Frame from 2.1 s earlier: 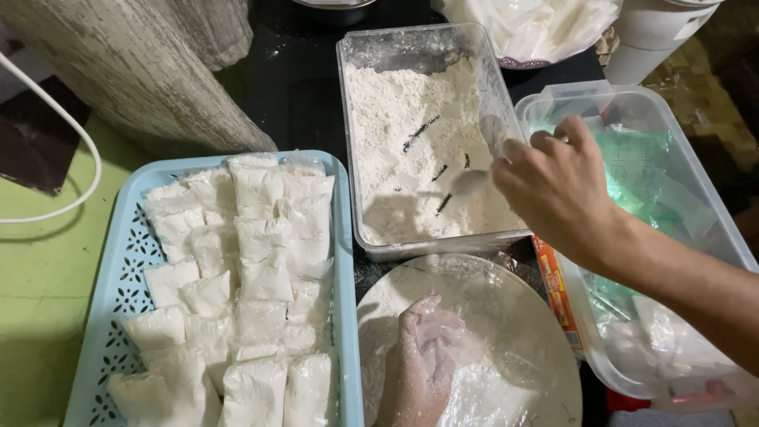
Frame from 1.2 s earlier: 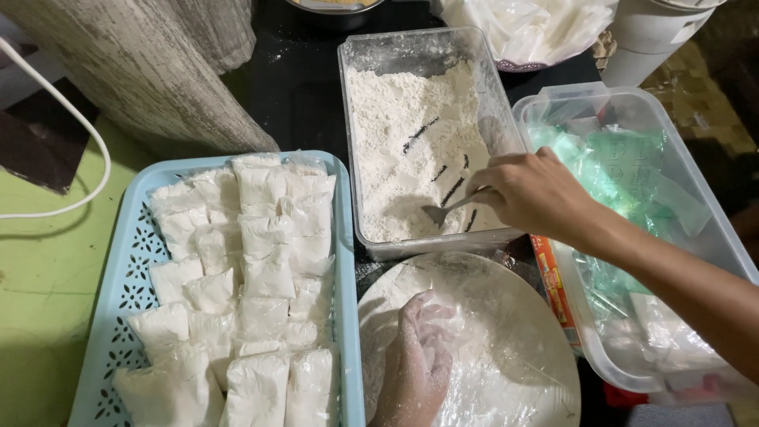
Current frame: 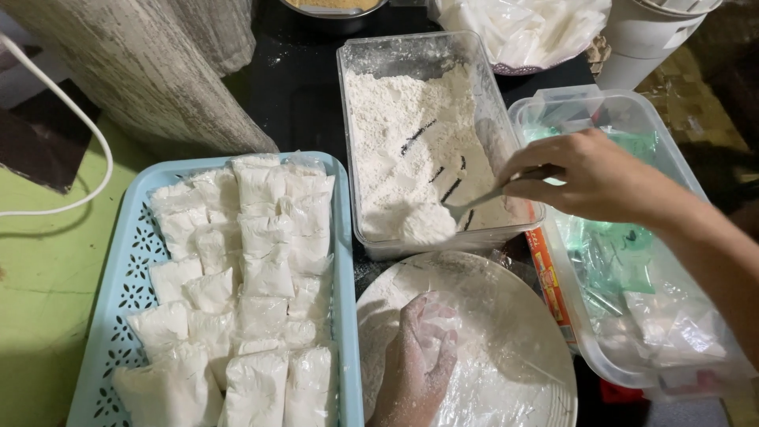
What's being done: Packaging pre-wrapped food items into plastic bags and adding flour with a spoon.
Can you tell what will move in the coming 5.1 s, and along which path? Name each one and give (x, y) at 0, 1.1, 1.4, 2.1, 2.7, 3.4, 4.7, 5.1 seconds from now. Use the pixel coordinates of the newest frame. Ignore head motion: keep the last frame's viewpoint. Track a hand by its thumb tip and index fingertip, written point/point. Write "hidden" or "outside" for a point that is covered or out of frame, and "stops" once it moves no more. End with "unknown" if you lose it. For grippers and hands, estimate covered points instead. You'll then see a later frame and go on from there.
metal spoon: (486, 197) (473, 236) (458, 169) (454, 202) (458, 200) (495, 209) (507, 266) (497, 276)
left hand: (450, 338)/(433, 297) (422, 344)/(435, 320) (454, 344)/(439, 303) (449, 348)/(444, 307) (451, 346)/(443, 305) (451, 345)/(439, 302) (449, 348)/(431, 303) (449, 350)/(437, 302)
right hand: (511, 191)/(500, 188) (514, 210)/(507, 209) (476, 161)/(461, 161) (468, 201)/(457, 200) (475, 196)/(464, 192) (524, 206)/(510, 198) (522, 261)/(509, 257) (518, 275)/(500, 263)

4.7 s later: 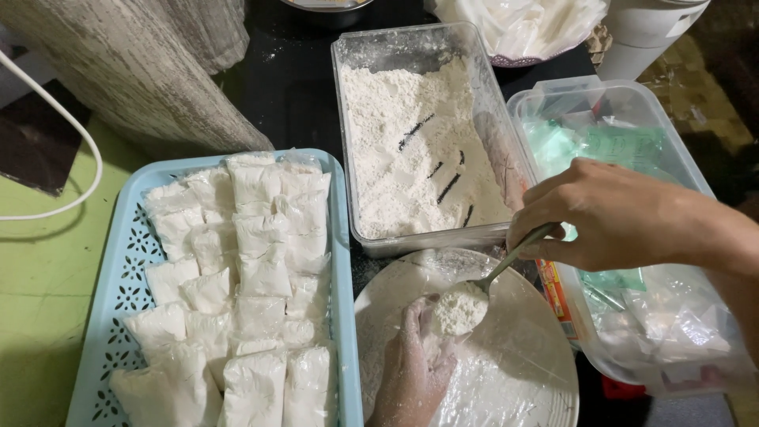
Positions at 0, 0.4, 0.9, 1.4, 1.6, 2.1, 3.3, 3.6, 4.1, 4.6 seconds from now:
metal spoon: (505, 262) (496, 273) (455, 309) (476, 175) (464, 179) (460, 188) (460, 201) (460, 202) (461, 201) (505, 202)
left hand: (449, 346)/(430, 300) (448, 348)/(436, 300) (431, 312)/(443, 311) (439, 358)/(431, 302) (435, 352)/(434, 302) (435, 354)/(437, 311) (448, 337)/(459, 325) (437, 340)/(454, 318) (435, 332)/(453, 317) (434, 330)/(452, 314)
right hand: (521, 257)/(508, 254) (517, 272)/(498, 260) (501, 303)/(483, 301) (511, 171)/(498, 160) (488, 165)/(480, 166) (480, 178)/(477, 176) (474, 193)/(473, 193) (474, 191)/(475, 195) (475, 193)/(477, 196) (538, 179)/(508, 188)

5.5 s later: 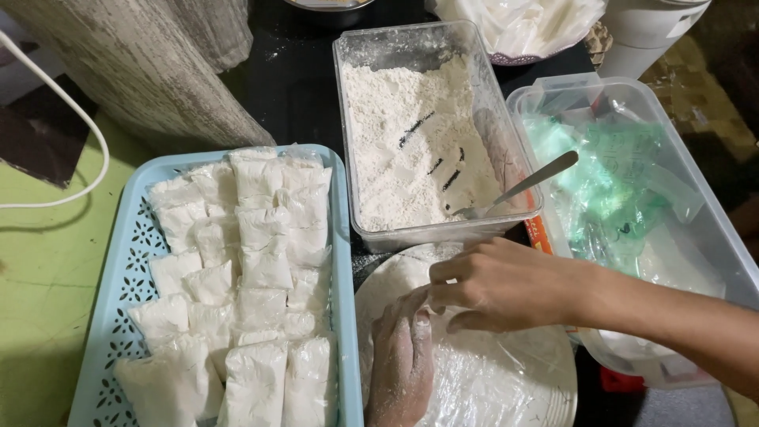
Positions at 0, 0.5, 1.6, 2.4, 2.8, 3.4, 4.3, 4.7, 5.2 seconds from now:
metal spoon: (517, 189) (517, 189) (482, 189) (450, 180) (451, 174) (497, 200) (471, 263) (451, 177) (448, 182)
small clear plastic bag: (434, 311) (418, 313) (433, 316) (430, 318) (430, 318) (426, 316) (425, 332) (430, 331) (431, 330)
left hand: (421, 314)/(432, 289) (436, 334)/(412, 297) (432, 348)/(419, 300) (436, 346)/(425, 297) (436, 347)/(423, 298) (432, 346)/(418, 295) (419, 297)/(416, 314) (441, 350)/(438, 310) (429, 355)/(441, 310)
right hand: (444, 328)/(425, 311) (447, 284)/(443, 274) (516, 169)/(514, 189) (465, 174)/(449, 174) (465, 172)/(452, 171) (520, 190)/(500, 183) (506, 247)/(492, 251) (481, 162)/(457, 171) (463, 181)/(454, 177)

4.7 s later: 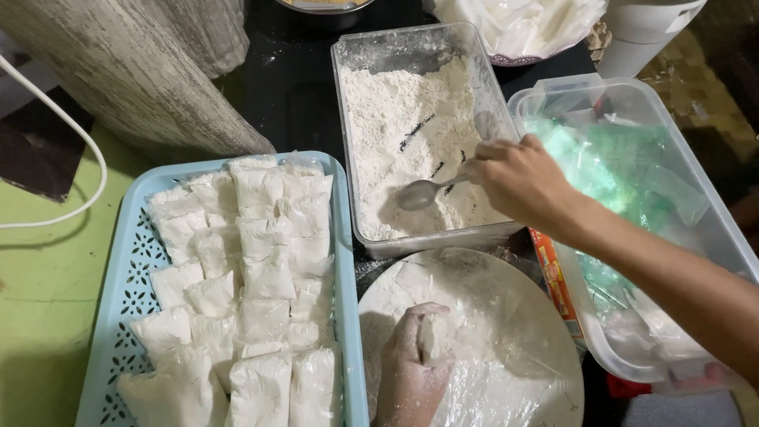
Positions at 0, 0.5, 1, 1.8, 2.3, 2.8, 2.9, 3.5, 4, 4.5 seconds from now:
metal spoon: (453, 181) (451, 186) (456, 181) (503, 222) (500, 240) (490, 264) (480, 271) (475, 248) (447, 193) (460, 187)
small clear plastic bag: (434, 337) (436, 336) (438, 329) (432, 317) (436, 319) (437, 325) stops
left hand: (446, 356)/(443, 316) (434, 361)/(445, 316) (451, 357)/(433, 306) (445, 345)/(414, 301) (446, 348)/(421, 299) (449, 349)/(413, 301) (452, 344)/(420, 300) (417, 315)/(432, 313) (442, 358)/(442, 310) (443, 358)/(438, 306)
right hand: (484, 166)/(459, 175) (466, 185)/(456, 181) (480, 178)/(469, 175) (525, 215)/(510, 207) (520, 235)/(506, 228) (512, 267)/(503, 254) (501, 272)/(500, 263) (509, 228)/(513, 238) (476, 174)/(444, 185) (475, 176)/(463, 174)

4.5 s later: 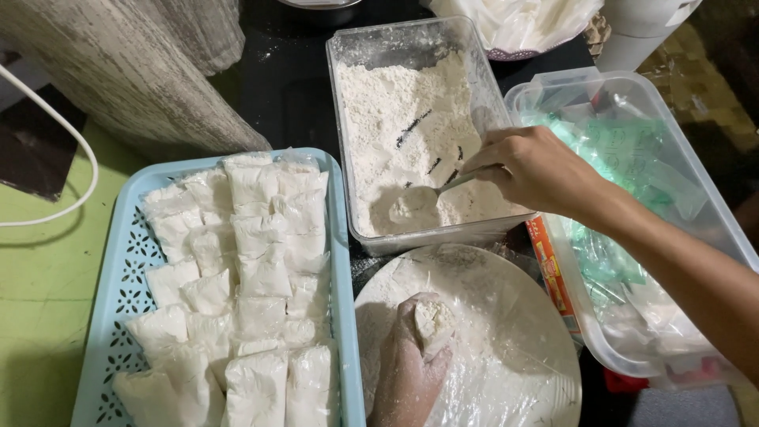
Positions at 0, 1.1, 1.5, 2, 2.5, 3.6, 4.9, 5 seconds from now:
metal spoon: (458, 183) (465, 191) (468, 181) (501, 237) (478, 279) (457, 164) (503, 230) (501, 238)
left hand: (442, 355)/(436, 303) (443, 354)/(438, 301) (446, 346)/(430, 297) (447, 343)/(418, 291) (453, 327)/(431, 297) (449, 342)/(427, 298) stops
right hand: (473, 171)/(461, 170) (485, 183)/(474, 185) (492, 174)/(481, 173) (527, 225)/(507, 220) (516, 281)/(491, 266) (487, 151)/(461, 155) (526, 224)/(511, 213) (522, 231)/(509, 223)

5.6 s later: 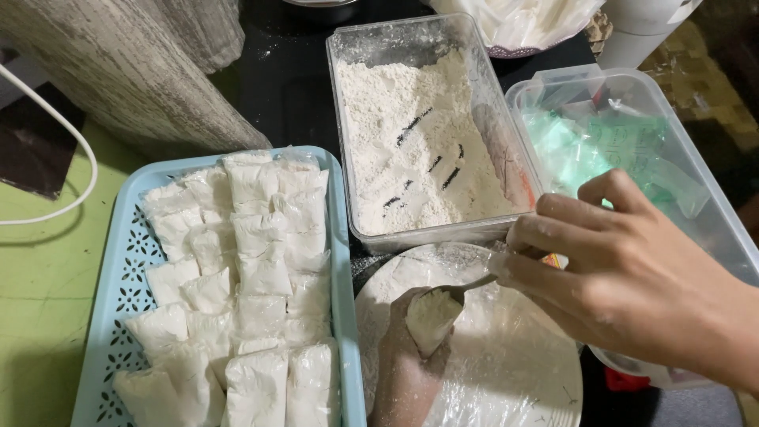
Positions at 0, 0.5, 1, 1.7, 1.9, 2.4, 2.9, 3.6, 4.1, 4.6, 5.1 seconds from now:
metal spoon: (484, 281) (477, 305) (498, 286) (499, 182) (503, 186) (510, 206) (521, 213) stops
small clear plastic bag: (431, 323) (417, 326) (416, 328) (419, 325) (419, 323) (426, 319) (422, 327) (425, 325) (429, 329) (439, 314) (441, 306)
left hand: (446, 336)/(426, 291) (442, 332)/(416, 297) (394, 309)/(411, 297) (443, 330)/(417, 295) (442, 329)/(419, 293) (436, 338)/(419, 292) (455, 329)/(421, 288) (453, 326)/(421, 289) (418, 293)/(437, 312) (428, 305)/(441, 309) (421, 307)/(442, 308)
right hand: (520, 283)/(510, 268) (517, 296)/(502, 294) (589, 279)/(544, 288) (544, 160)/(519, 164) (535, 173)/(515, 173) (524, 179)/(511, 175) (449, 339)/(435, 332) (454, 327)/(449, 312) (458, 318)/(437, 324) (474, 293)/(465, 307) (489, 282)/(479, 296)

